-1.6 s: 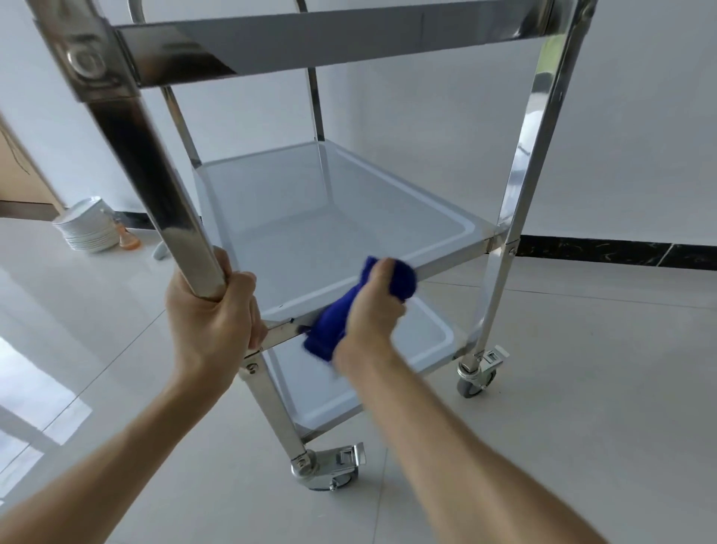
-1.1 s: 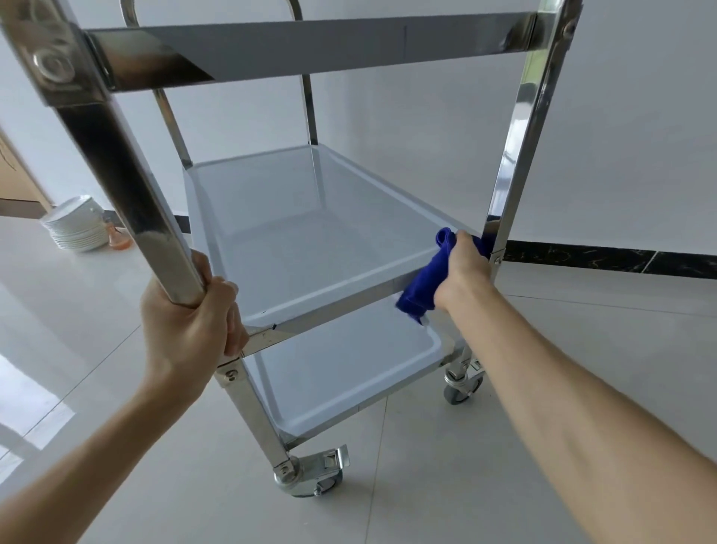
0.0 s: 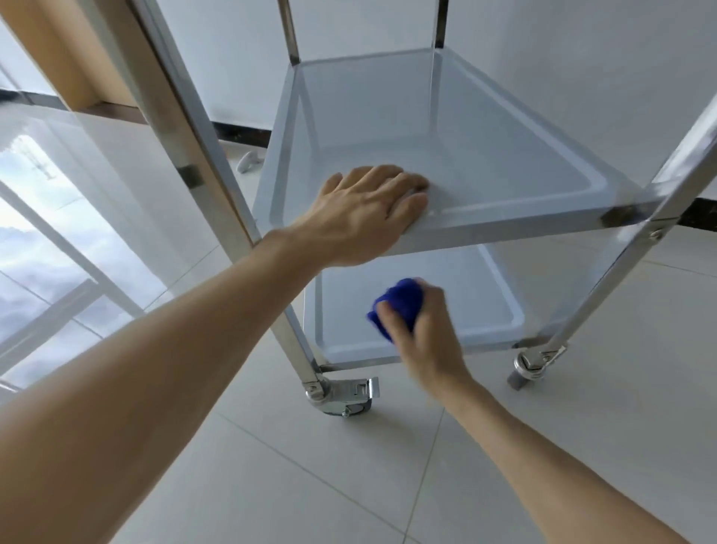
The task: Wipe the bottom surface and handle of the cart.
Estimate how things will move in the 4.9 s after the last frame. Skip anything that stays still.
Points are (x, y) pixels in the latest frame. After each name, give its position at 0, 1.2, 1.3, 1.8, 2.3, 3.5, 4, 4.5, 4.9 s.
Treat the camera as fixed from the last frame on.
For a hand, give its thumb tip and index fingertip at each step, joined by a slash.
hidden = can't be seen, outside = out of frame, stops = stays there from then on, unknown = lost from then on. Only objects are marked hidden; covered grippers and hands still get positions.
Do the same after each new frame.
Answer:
blue cloth: (398, 305) (385, 331) (403, 330) (506, 326) outside outside (691, 227) (580, 319) (580, 325)
left hand: (420, 191)/(428, 181) (418, 192)/(429, 177) (414, 193)/(426, 178) (442, 185)/(445, 174) (447, 188)/(449, 173) (581, 206)/(568, 182) (561, 199)/(562, 180) (550, 201)/(560, 181) (550, 204)/(556, 182)
right hand: (379, 305)/(396, 291) (368, 362)/(346, 319) (399, 360)/(367, 320) (518, 352)/(480, 309) (692, 321)/(699, 277) outside (656, 206)/outside (561, 300)/(596, 281) (559, 304)/(587, 288)

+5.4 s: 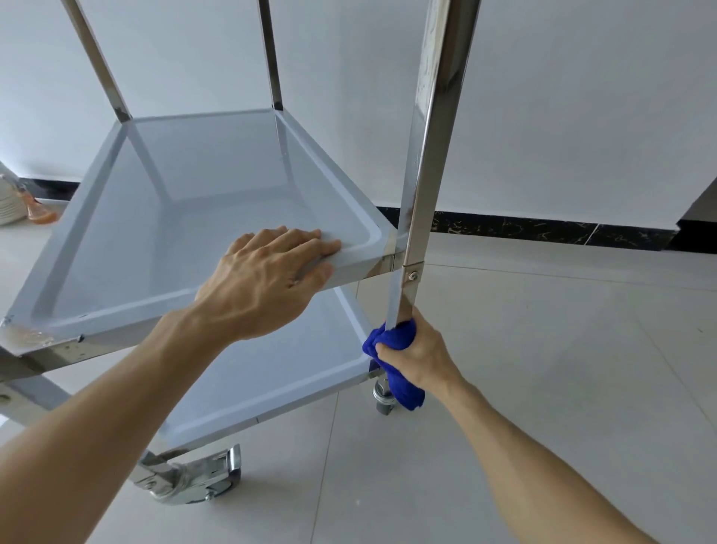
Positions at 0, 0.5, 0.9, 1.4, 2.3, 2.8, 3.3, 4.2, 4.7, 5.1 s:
blue cloth: (393, 359) (339, 418) (225, 474) (197, 274) (229, 294) (271, 319) (333, 335) (441, 330) (251, 276) (217, 268)
three-tier steel cart: (213, 213) (179, 221) (98, 201) (64, 219) (138, 220) (248, 213) (381, 215) (435, 224) stops
left hand: (325, 261)/(337, 238) (208, 248)/(245, 271) outside/(75, 162) unknown
right hand: (382, 347)/(390, 328) (320, 411)/(336, 394) (191, 480)/(205, 443) (168, 206)/(187, 240) (205, 249)/(219, 255) (257, 265)/(266, 274) (334, 278)/(340, 292) (414, 243)/(429, 289) (188, 311)/(219, 238) (173, 312)/(184, 242)

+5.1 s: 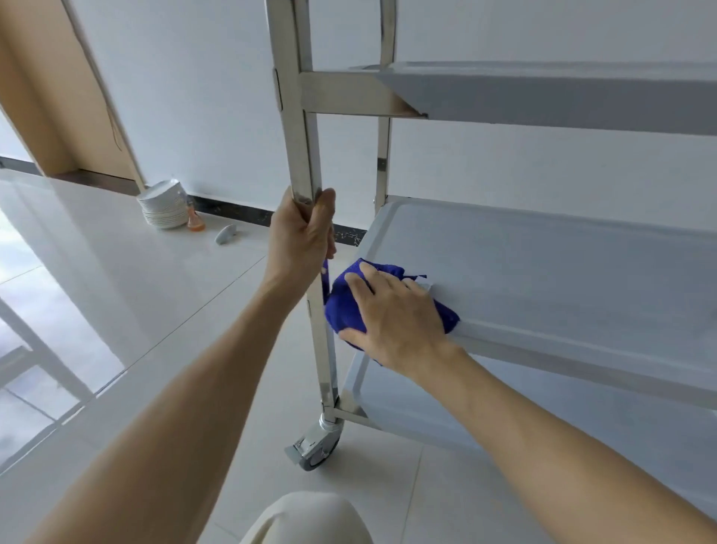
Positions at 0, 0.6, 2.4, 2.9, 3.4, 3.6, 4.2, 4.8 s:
blue cloth: (375, 301) (419, 308) outside (672, 359) outside outside outside outside
right hand: (339, 331)/(353, 276) (376, 343)/(391, 289) outside (670, 399)/(650, 334) outside outside outside outside

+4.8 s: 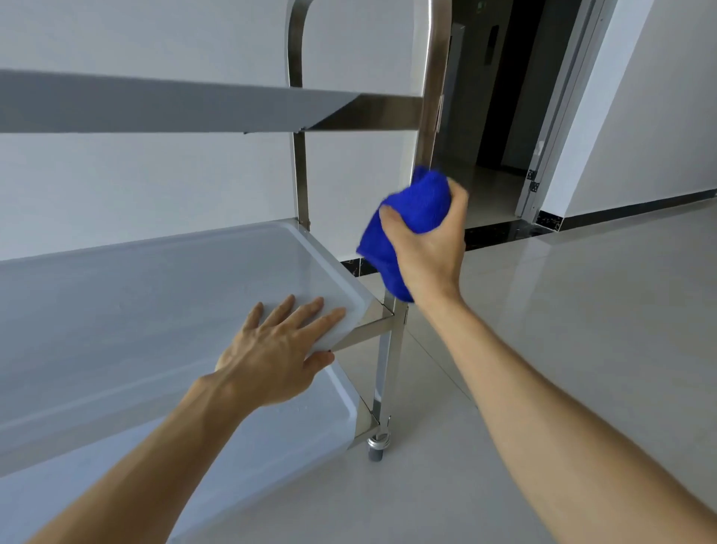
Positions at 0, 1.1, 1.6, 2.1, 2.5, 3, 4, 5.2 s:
blue cloth: (406, 227) (384, 411) (381, 407) (349, 453) (327, 421) (197, 486) (203, 479) outside
right hand: (383, 210)/(431, 181) (367, 398)/(387, 393) (368, 406)/(388, 391) (327, 466)/(339, 425) (334, 474)/(315, 408) outside/(146, 500) (210, 505)/(168, 470) outside/(34, 534)

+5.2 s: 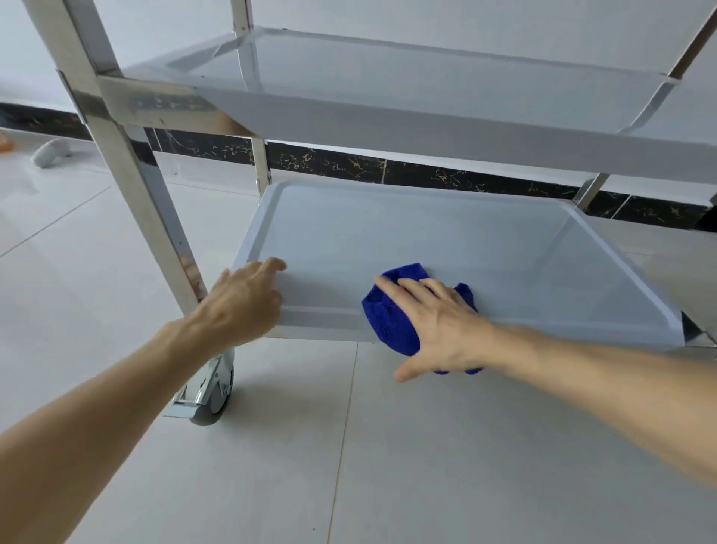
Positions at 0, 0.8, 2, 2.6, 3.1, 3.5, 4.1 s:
blue cloth: (412, 312) (322, 303) (491, 296) (561, 318) (605, 282) (461, 260) (527, 231)
left hand: (272, 288)/(282, 264) (343, 344)/(364, 292) (530, 282)/(495, 238) (390, 321)/(380, 299) (386, 300)/(377, 281) (388, 268)/(382, 244) (393, 272)/(388, 246)
right hand: (395, 373)/(380, 275) (526, 320)/(514, 304) (529, 256)/(522, 246) (509, 304)/(514, 289) (590, 250)/(592, 257) (433, 273)/(435, 252) (500, 215)/(508, 216)

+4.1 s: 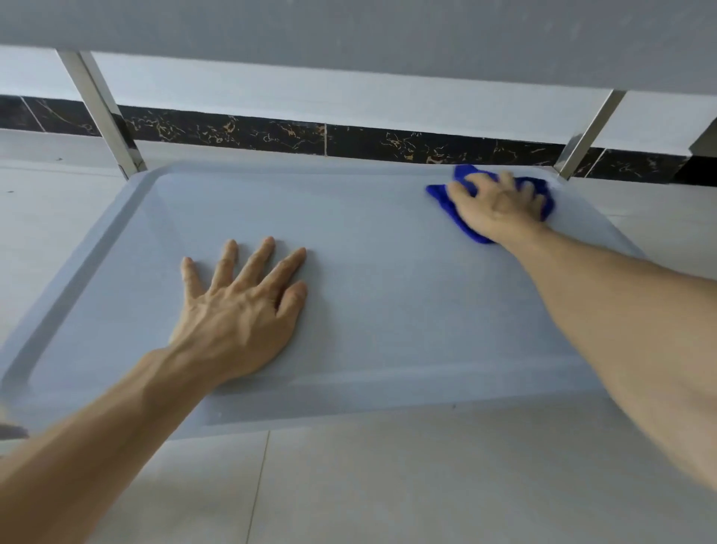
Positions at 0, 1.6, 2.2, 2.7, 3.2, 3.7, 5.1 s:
blue cloth: (487, 202) (91, 227) (104, 232) (266, 297) (374, 330) (471, 241) (393, 434)
left hand: (298, 279)/(295, 239) (100, 204)/(84, 221) (187, 226)/(185, 223) (309, 288)/(288, 238) (280, 269)/(290, 245) (253, 280)/(265, 260) (259, 245)/(416, 304)
right hand: (452, 184)/(465, 184) (465, 287)/(482, 257) (465, 284)/(486, 258) (495, 271)/(488, 255) (398, 287)/(392, 252) (445, 254)/(450, 218) (332, 437)/(377, 255)

